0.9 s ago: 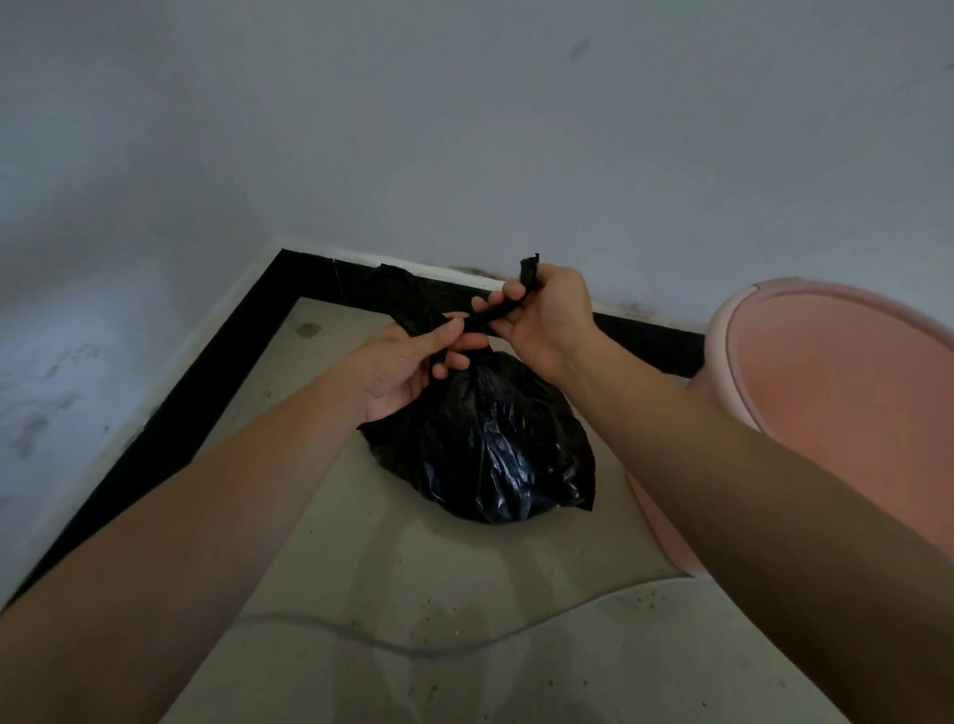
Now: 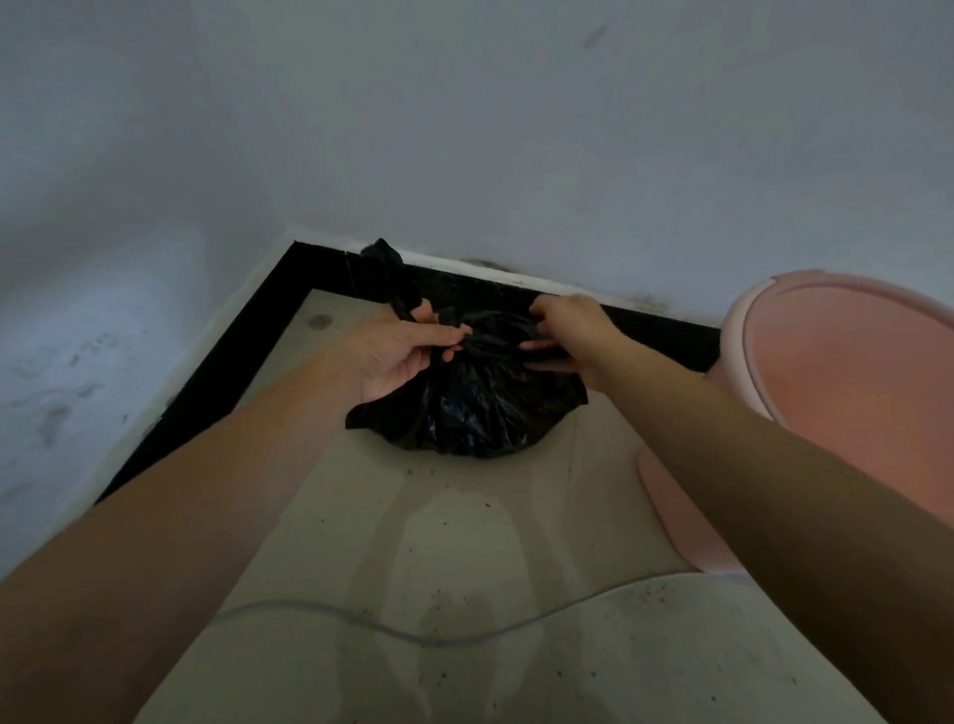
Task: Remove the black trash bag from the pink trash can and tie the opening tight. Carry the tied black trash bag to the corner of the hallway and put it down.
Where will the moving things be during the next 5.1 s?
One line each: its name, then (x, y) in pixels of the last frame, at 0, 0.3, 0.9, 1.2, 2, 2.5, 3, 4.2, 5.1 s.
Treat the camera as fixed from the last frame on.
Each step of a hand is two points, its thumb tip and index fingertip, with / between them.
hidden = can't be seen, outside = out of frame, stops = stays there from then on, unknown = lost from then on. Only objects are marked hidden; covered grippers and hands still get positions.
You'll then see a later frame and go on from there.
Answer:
black plastic trash bag: (468, 396) (477, 407) (454, 458) (449, 462) (443, 454) (435, 441) (440, 452) (440, 478) hidden
left hand: (462, 343)/(421, 325) (456, 365)/(423, 326) (425, 353)/(412, 345) (432, 346)/(433, 354) (437, 341)/(440, 305) (450, 347)/(437, 310) (395, 317)/(411, 323) (384, 459)/(377, 448) unknown
right hand: (534, 309)/(532, 313) (496, 356)/(465, 322) (475, 386)/(458, 382) (470, 390)/(458, 378) (470, 389)/(453, 369) (476, 332)/(470, 324) (487, 366)/(488, 362) (499, 431)/(502, 399) unknown

